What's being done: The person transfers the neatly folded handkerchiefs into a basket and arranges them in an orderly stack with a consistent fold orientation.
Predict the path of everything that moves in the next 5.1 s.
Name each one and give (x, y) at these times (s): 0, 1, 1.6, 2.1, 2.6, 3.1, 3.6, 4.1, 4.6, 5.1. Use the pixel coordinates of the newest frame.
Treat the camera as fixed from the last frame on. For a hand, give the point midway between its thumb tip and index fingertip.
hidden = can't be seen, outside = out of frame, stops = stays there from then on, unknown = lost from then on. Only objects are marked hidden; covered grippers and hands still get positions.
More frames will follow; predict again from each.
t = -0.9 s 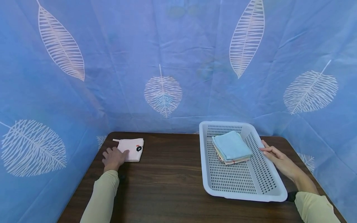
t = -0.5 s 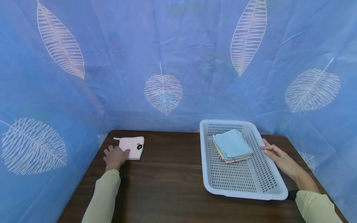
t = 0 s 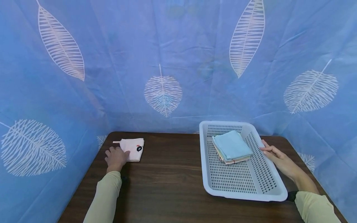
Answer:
folded pink handkerchief with penguin patch: (132, 150) (132, 150) (132, 151) (131, 150) (132, 148) (133, 147) (136, 143) (139, 140) (143, 135) (149, 135)
left hand: (127, 152) (129, 152) (128, 154) (126, 149) (128, 147) (130, 146) (133, 143) (137, 138) (139, 134) (145, 133)

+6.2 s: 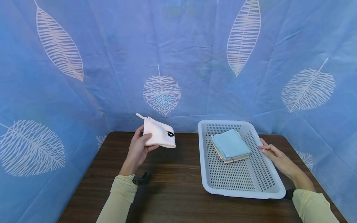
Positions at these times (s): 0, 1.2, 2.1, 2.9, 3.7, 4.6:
folded pink handkerchief with penguin patch: (158, 133) (187, 131) (204, 131) (219, 131) (222, 129) (230, 128)
left hand: (153, 129) (181, 125) (198, 125) (210, 126) (218, 125) (227, 124)

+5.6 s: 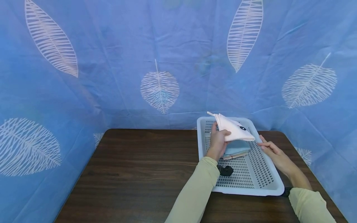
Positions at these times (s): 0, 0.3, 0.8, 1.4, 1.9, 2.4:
folded pink handkerchief with penguin patch: (234, 128) (235, 129) (234, 133) (233, 136) (231, 137) hidden
left hand: (230, 126) (231, 127) (231, 132) (231, 135) (228, 137) unknown

